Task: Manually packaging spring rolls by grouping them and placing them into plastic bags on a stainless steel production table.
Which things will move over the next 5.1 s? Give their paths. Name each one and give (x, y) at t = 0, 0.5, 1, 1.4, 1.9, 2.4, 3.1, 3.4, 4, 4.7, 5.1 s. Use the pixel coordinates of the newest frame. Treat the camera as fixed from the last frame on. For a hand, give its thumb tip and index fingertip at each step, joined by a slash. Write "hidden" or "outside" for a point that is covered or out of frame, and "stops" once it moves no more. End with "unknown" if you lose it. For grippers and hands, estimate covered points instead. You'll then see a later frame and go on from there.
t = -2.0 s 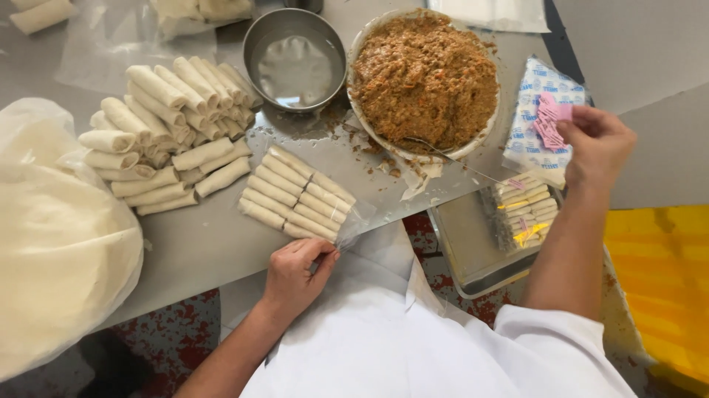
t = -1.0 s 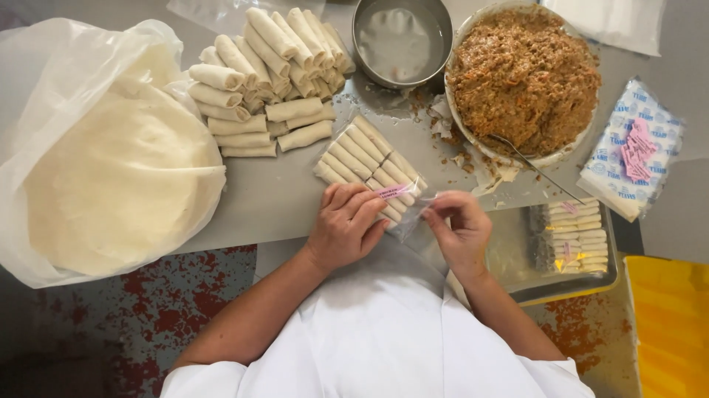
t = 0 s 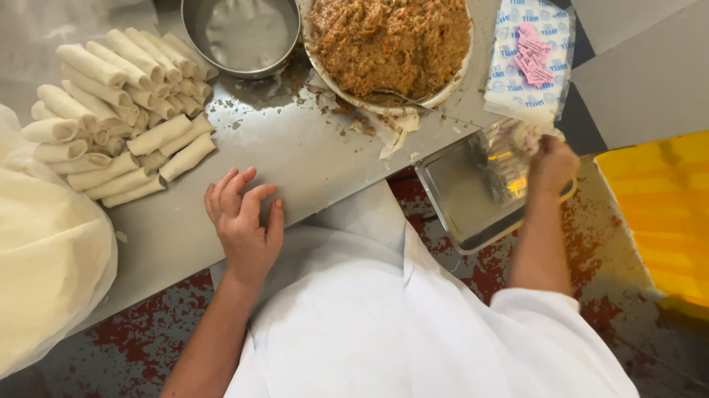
filled clear bag of spring rolls: (523, 142) (510, 143) (503, 142) stops
clear plastic bag: (50, 39) (50, 39) (50, 39) (67, 43) (50, 14) outside (219, 199) (228, 197) (221, 197) (235, 215) (190, 242)
left hand: (273, 196)/(273, 192) (252, 213)/(249, 202) outside (45, 9)/outside outside outside (285, 225)/(259, 230) (245, 211)/(244, 221) (276, 225)/(267, 239) (215, 210)/(214, 230) (169, 151)/(155, 151)
right hand: (545, 138)/(541, 134) (477, 167)/(482, 142) (358, 206)/(340, 189) (338, 239)/(320, 219) (309, 228)/(289, 217) (237, 172)/(213, 154) (271, 207)/(273, 190) (278, 190)/(278, 173) (258, 187)/(245, 158) (289, 169)/(252, 160) (314, 194)/(306, 178)

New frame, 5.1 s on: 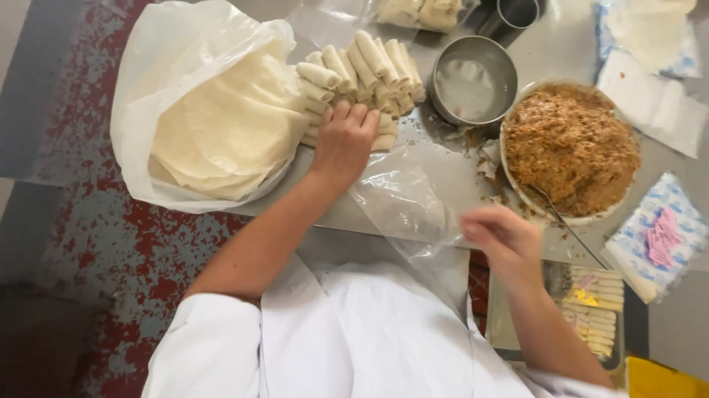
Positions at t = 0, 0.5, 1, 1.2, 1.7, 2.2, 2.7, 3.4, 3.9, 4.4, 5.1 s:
bunch of spring rolls: hidden (375, 133) (334, 169) (340, 156) (356, 155) (346, 152) (335, 150) (330, 132) (320, 141) (312, 153) (334, 154)
left hand: (373, 129)/(370, 124) (364, 125)/(373, 129) (340, 179)/(330, 156) (341, 157)/(341, 115) (346, 152)/(344, 140) (346, 152)/(337, 134) (342, 146)/(332, 126) (325, 130)/(316, 111) (347, 138)/(335, 119) (329, 144)/(319, 123) (351, 159)/(340, 143)
right hand: (463, 228)/(466, 214) (396, 119)/(387, 114) (372, 146)/(367, 134) (377, 136)/(385, 115) (361, 157)/(369, 138) (351, 150)/(358, 131) (325, 60)/(324, 56) (342, 135)/(347, 104) (330, 167)/(331, 125) (334, 52)/(330, 40) (357, 149)/(357, 123)

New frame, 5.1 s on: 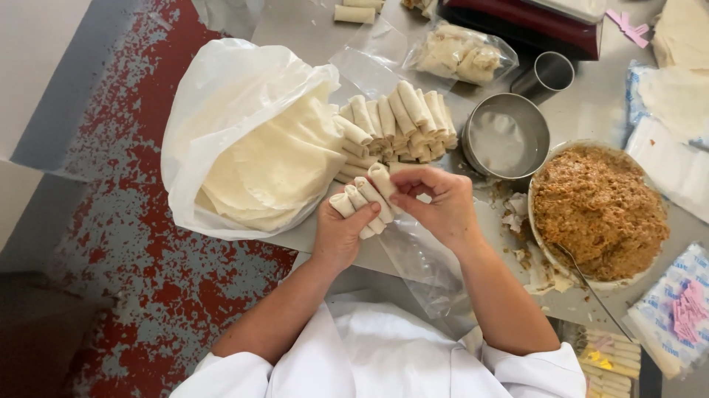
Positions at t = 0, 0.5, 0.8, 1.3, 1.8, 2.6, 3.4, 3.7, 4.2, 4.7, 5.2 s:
clear plastic bag: (427, 263) (427, 263) (427, 263) (427, 263) (427, 263) (427, 263) (425, 240) (425, 237) (429, 236) (423, 240) (409, 260)
bunch of spring rolls: (367, 201) (357, 201) (352, 197) (362, 195) (359, 192) (381, 203) (503, 219) (539, 289) (478, 305) (476, 292) (456, 266)
left hand: (382, 207)/(373, 190) (372, 207)/(363, 191) (368, 199)/(355, 174) (371, 195)/(361, 176) (377, 196)/(362, 179) (398, 204)/(383, 181) (474, 284)/(452, 239) (439, 302)/(439, 301) (428, 301)/(416, 307) (444, 318)/(438, 322) (476, 287)/(462, 284)
right hand: (390, 200)/(394, 176) (353, 141)/(357, 126) (381, 147)/(377, 129) (389, 196)/(390, 170) (399, 99)/(410, 90) (426, 204)/(438, 179) (479, 247)/(553, 210) (518, 316)/(577, 275) (475, 330)/(501, 285) (468, 314)/(502, 283) (443, 298)/(463, 241)

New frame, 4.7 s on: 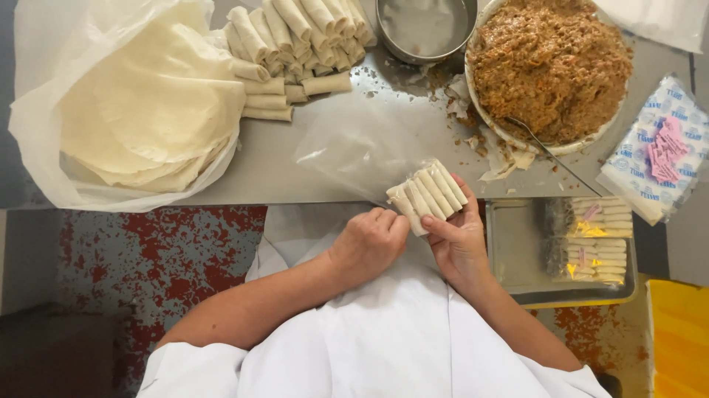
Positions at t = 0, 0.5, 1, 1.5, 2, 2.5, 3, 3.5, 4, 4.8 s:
clear plastic bag: (354, 157) (336, 181) (381, 194) (387, 59) (383, 63) (370, 57) (391, 88) (375, 173) (356, 157) (337, 154)
bunch of spring rolls: (428, 196) (401, 175) (407, 188) (391, 91) (393, 74) (361, 75) (381, 66) (349, 164) (337, 148) (327, 137)
left hand: (399, 231)/(393, 236) (415, 187)/(403, 190) (376, 160)/(373, 165) (375, 145)/(360, 129) (381, 160)/(378, 169) (419, 155)/(410, 153) (404, 177)/(385, 189) (346, 158)/(343, 134) (294, 136)/(311, 116) (271, 114)/(293, 88)
right hand: (423, 219)/(453, 178) (395, 211)/(404, 146) (415, 194)/(393, 163) (383, 152)/(428, 59) (370, 118)/(431, 60) (367, 113)/(387, 42) (368, 103)/(431, 42) (393, 175)/(390, 160) (379, 186)/(355, 174) (353, 200)/(337, 185)

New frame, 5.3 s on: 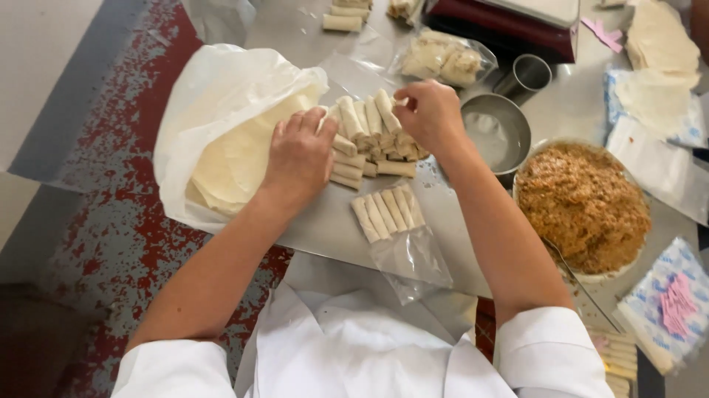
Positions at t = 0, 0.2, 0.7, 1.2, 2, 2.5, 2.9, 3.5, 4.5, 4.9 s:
bunch of spring rolls: hidden hidden (379, 107) (427, 134) (388, 150) (367, 138) (391, 141) (390, 142) (379, 156) (371, 157)
white bag of round wrappers: (236, 135) (239, 141) (219, 131) (240, 143) stops
left hand: (330, 152)/(334, 126) (259, 130)/(217, 106) (265, 130)/(263, 129) (343, 154)/(349, 148) (377, 147)/(377, 132) (363, 132)/(365, 118) (380, 142)/(379, 127) (391, 146)/(385, 130) (399, 159)/(389, 139) (394, 164)/(383, 144)
right hand: (396, 109)/(398, 98) (382, 103)/(385, 98) (387, 122)/(384, 87) (429, 145)/(434, 122) (392, 163)/(405, 141) (398, 103)/(403, 94) (392, 130)/(404, 118) (374, 177)/(403, 129) (397, 154)/(405, 132) (396, 165)/(395, 143)

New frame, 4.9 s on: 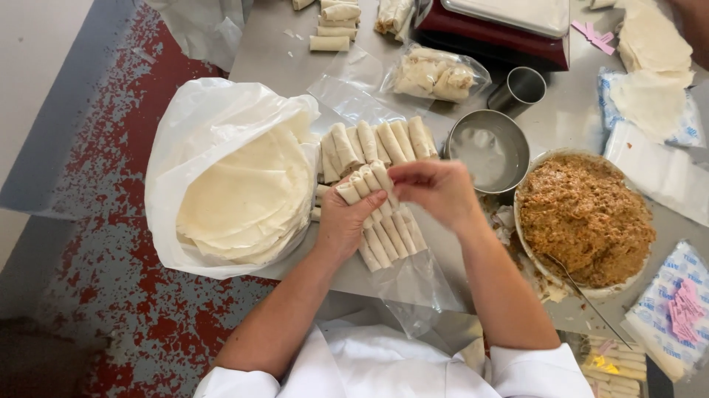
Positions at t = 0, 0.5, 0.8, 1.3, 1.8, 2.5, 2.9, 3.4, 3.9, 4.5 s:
bunch of spring rolls: (367, 188) (355, 180) (372, 182) (356, 188) (351, 198) (385, 212) (411, 238) (476, 357) (452, 320) (441, 298)
left hand: (390, 194)/(378, 173) (375, 185)/(361, 174) (388, 184)/(376, 173) (374, 190)/(361, 174) (366, 206)/(352, 188) (399, 216)/(386, 194) (397, 222)/(406, 220) (422, 354)/(387, 350) (414, 329)/(404, 337) (419, 337)/(414, 345)
right hand: (393, 195)/(391, 173) (396, 143)/(395, 133) (395, 179)/(399, 156) (382, 181)/(377, 163) (376, 135)/(372, 121) (413, 214)/(422, 192) (412, 278)/(457, 215) (477, 387)/(501, 328) (448, 346)/(478, 300) (443, 329)/(474, 287)

